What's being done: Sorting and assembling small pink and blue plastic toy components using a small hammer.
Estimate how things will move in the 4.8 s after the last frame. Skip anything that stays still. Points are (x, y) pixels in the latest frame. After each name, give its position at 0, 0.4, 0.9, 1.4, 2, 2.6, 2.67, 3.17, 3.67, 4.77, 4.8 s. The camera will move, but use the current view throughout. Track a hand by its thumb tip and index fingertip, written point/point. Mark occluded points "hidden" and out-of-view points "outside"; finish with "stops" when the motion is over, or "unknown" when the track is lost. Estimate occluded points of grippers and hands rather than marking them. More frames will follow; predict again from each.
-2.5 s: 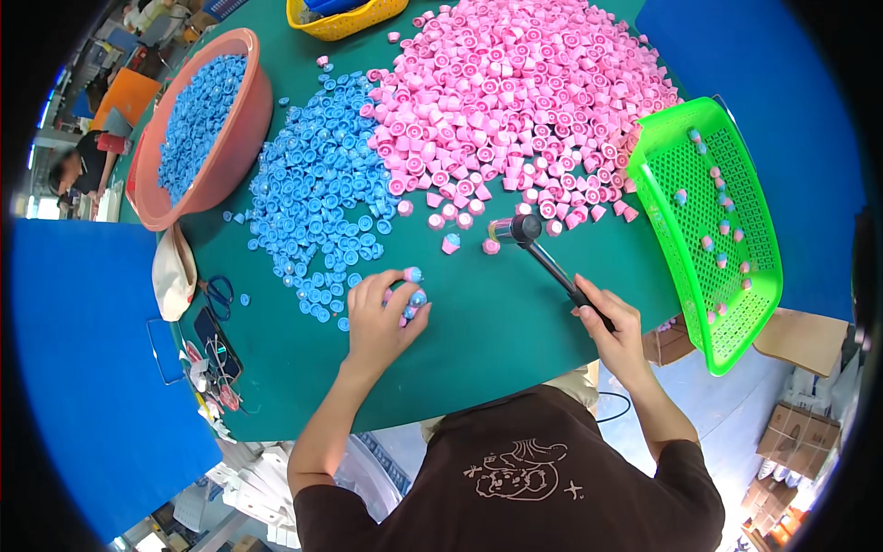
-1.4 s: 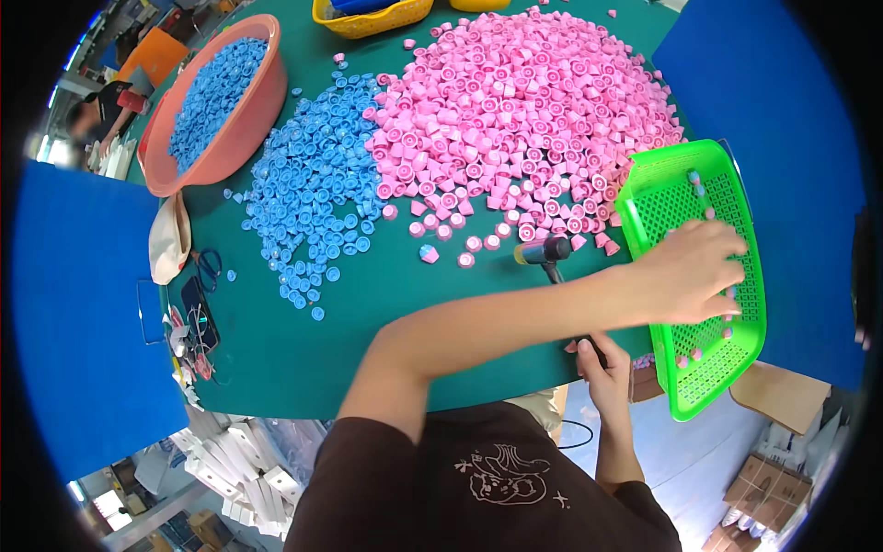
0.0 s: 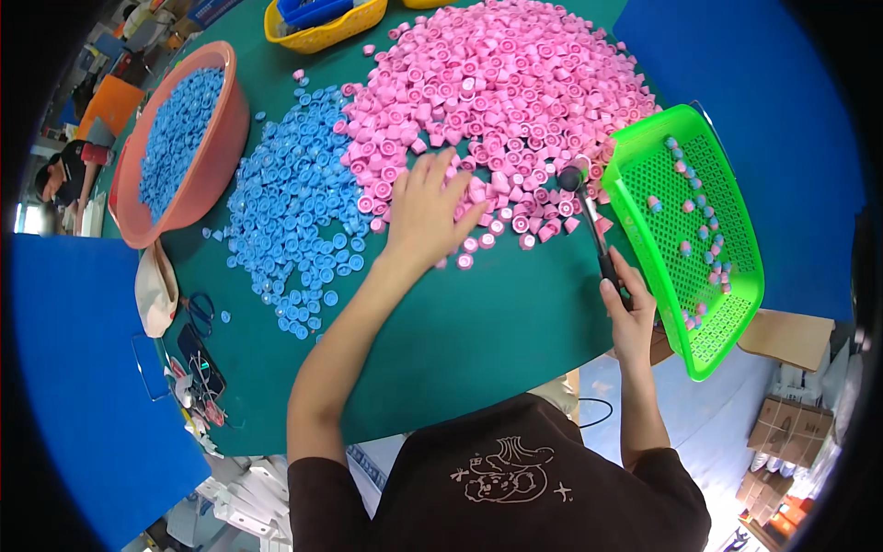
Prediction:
small black-handled hammer: (595, 232) (558, 272) stops
bunch of pink plastic cups: (439, 168) (398, 260) (382, 297) (386, 294) (397, 297) (409, 308) (408, 310) (386, 300) (398, 293) (389, 291) (390, 290)
left hand: (478, 206)/(463, 173) (419, 302)/(410, 255) (401, 347)/(375, 303) (370, 322)/(363, 305) (388, 353)/(372, 321) (408, 370)/(394, 341) (409, 371)/(396, 344) (367, 335)/(351, 311) (368, 321)/(360, 296) (378, 338)/(368, 309) (377, 340)/(367, 312)
right hand: (600, 286)/(609, 250) (594, 306)/(588, 280) (454, 296)/(438, 279) (413, 293)/(408, 283) (442, 335)/(426, 310) (412, 346)/(398, 323) (411, 351)/(398, 327) (397, 321)/(379, 290) (414, 296)/(405, 274) (393, 269)/(384, 236) (394, 271)/(386, 237)

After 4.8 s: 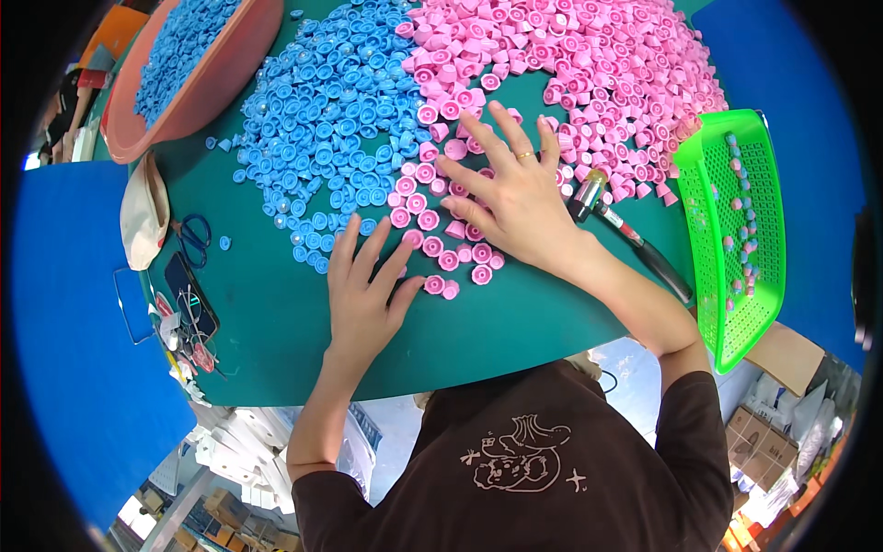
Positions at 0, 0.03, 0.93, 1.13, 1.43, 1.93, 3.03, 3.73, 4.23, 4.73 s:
bunch of pink plastic cups: (444, 224) (445, 222) (470, 211) (475, 210) (476, 208) (476, 208) (459, 230) (444, 229) stops
pink plastic cup: hidden hidden (389, 319) (389, 319) (389, 319) (389, 319) (389, 319) (387, 316) (400, 292) (400, 307)
left hand: (415, 277)/(411, 242) (414, 279)/(409, 245) (474, 202)/(457, 154) (486, 208)/(473, 155) (453, 199)/(450, 143) (476, 240)/(474, 189) (382, 298)/(378, 270) (393, 323)/(382, 308) (412, 310)/(412, 293) (360, 285)/(354, 275)
right hand: (451, 198)/(446, 157) (452, 200)/(447, 160) (491, 170)/(485, 131) (495, 159)/(491, 118) (511, 141)/(508, 101) (515, 193)/(507, 154) (479, 330)/(459, 290) (432, 283)/(410, 249) (475, 266)/(461, 233) (648, 258)/(654, 235)

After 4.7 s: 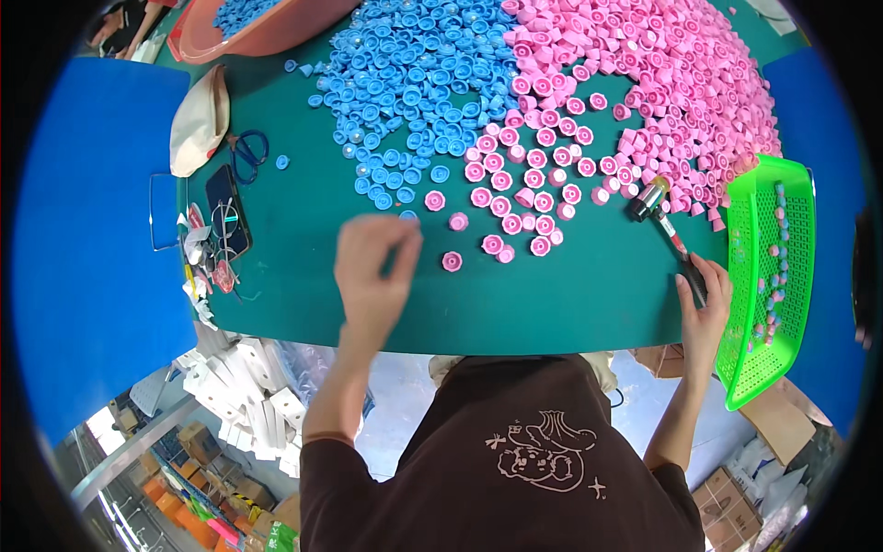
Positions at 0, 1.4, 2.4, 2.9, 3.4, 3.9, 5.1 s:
small black-handled hammer: (676, 240) (619, 226) (543, 210) (558, 219) (531, 235) (503, 221) (568, 239)
blue plastic cap: (349, 150) (349, 150) (349, 150) (403, 189) (432, 204) stops
blue plastic cap: hidden (363, 173) (363, 173) (363, 173) (363, 173) (363, 173) (482, 205)
left hand: (414, 234)/(413, 222) (455, 186)/(449, 162) (334, 172)/(327, 157) (398, 201)/(392, 177) (436, 220)/(426, 197) (360, 178)/(356, 168) (480, 219)/(478, 201)
right hand: (686, 279)/(696, 258) (628, 275)/(628, 243) (590, 254)/(574, 208) (590, 264)/(585, 221) (570, 277)/(561, 234) (557, 263)/(540, 217) (597, 287)/(592, 246)

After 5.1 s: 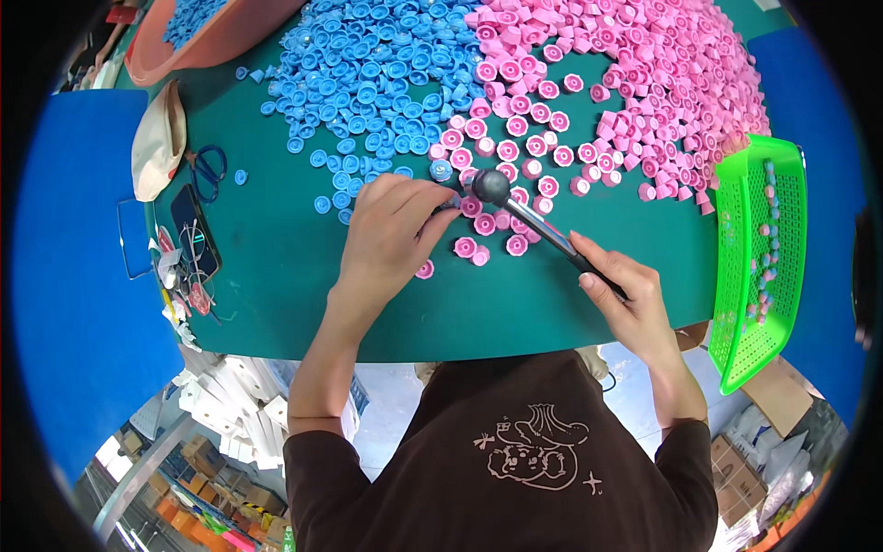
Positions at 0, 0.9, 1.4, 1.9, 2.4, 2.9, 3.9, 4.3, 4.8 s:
small black-handled hammer: (548, 232) (588, 191) (579, 202) (571, 204) (552, 184) (573, 143) (574, 165) (576, 177) (562, 171)
blue plastic cap: hidden hidden (424, 100) (447, 137) (453, 137) (453, 137) (460, 121) (475, 127) (478, 128)
left hand: (451, 216)/(447, 197) (377, 51)/(373, 44) (414, 112)/(407, 88) (449, 147)/(439, 127) (429, 146)/(421, 116) (313, 96)/(308, 86) (465, 136)/(455, 113) (472, 141)/(474, 116) (457, 139)/(455, 109)
right hand: (582, 281)/(575, 238) (605, 249)/(606, 202) (601, 256)/(599, 211) (594, 258)/(594, 212) (585, 245)/(581, 194) (598, 206)/(598, 154) (599, 223)/(596, 177) (603, 232)/(601, 186) (594, 232)/(590, 183)

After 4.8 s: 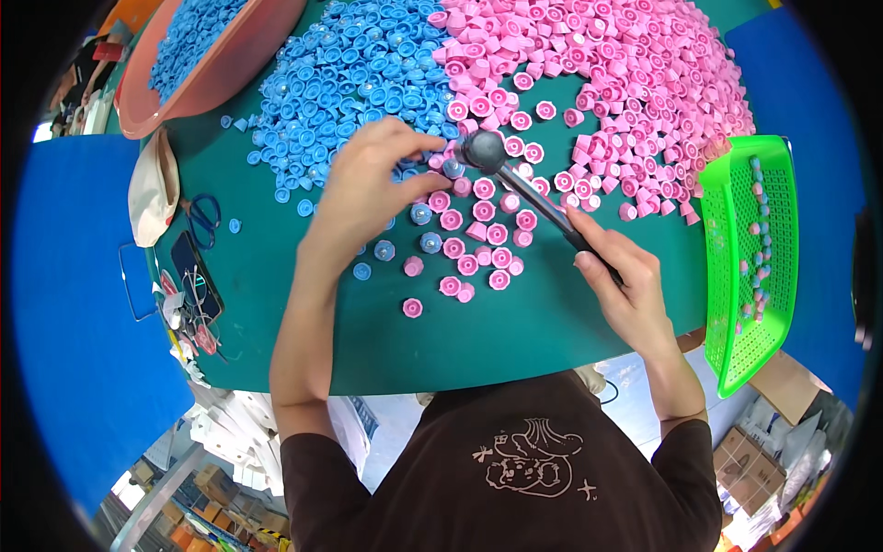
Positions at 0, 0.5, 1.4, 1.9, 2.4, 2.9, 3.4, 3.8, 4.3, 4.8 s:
small black-handled hammer: (541, 203) (579, 152) (548, 220) (501, 211) (556, 196) (559, 210) (555, 220) (553, 222) (543, 236) (514, 222)
blue plastic cap: hidden (319, 171) (434, 178) stops
blue plastic cap: hidden hidden hidden hidden hidden hidden hidden (419, 197) (443, 198) (445, 198)
left hand: (436, 181)/(432, 150) (315, 182)/(308, 170) (436, 191)/(433, 148) (326, 172)/(312, 151) (291, 133)/(281, 132) (284, 145)/(278, 139) (292, 141)/(284, 127) (412, 208)/(408, 184) (440, 213)/(436, 193) (289, 178)/(281, 162)
right hand: (576, 260)/(569, 213) (603, 220)/(600, 166) (576, 270)/(571, 224) (553, 256)/(537, 209) (581, 251)/(576, 205) (585, 263)/(583, 216) (580, 270)/(577, 223) (578, 271)/(576, 226) (572, 286)/(568, 241) (567, 273)/(549, 227)

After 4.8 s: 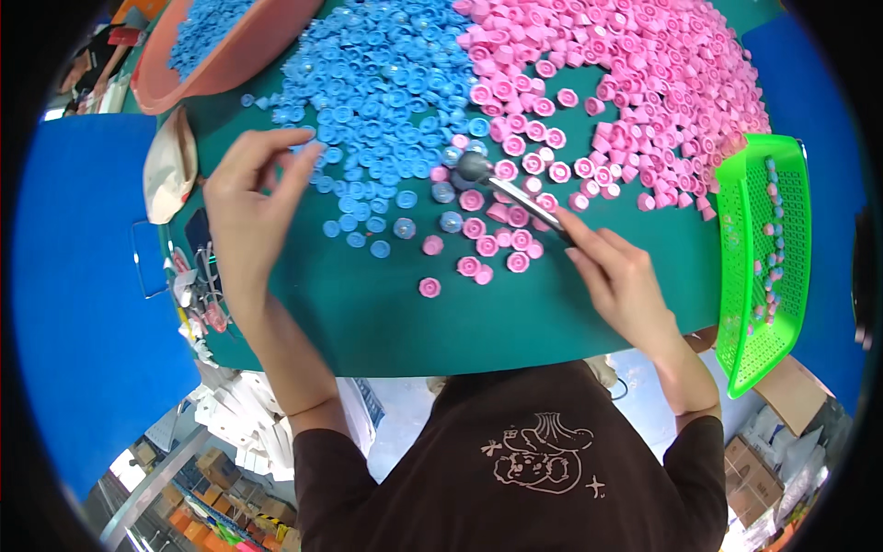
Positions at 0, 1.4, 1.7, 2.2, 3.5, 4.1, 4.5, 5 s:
small black-handled hammer: (533, 207) (603, 209) (598, 217) (569, 204) (615, 201) (591, 196) (630, 168) (619, 186)
blue plastic cap: hidden (479, 162) (504, 173) hidden (507, 172) stops
left hand: (310, 154)/(303, 137) (462, 164)/(454, 140) (503, 180)/(496, 164) (363, 123)/(351, 110) (503, 154)/(514, 134) (470, 131)/(486, 104) (274, 82)/(269, 77) (301, 81)/(308, 62)
right hand: (583, 261)/(567, 213) (619, 259)/(620, 216) (615, 269)/(617, 226) (610, 260)/(600, 214) (630, 252)/(633, 209) (617, 253)/(619, 207) (638, 234)/(639, 186) (633, 242)/(633, 201)

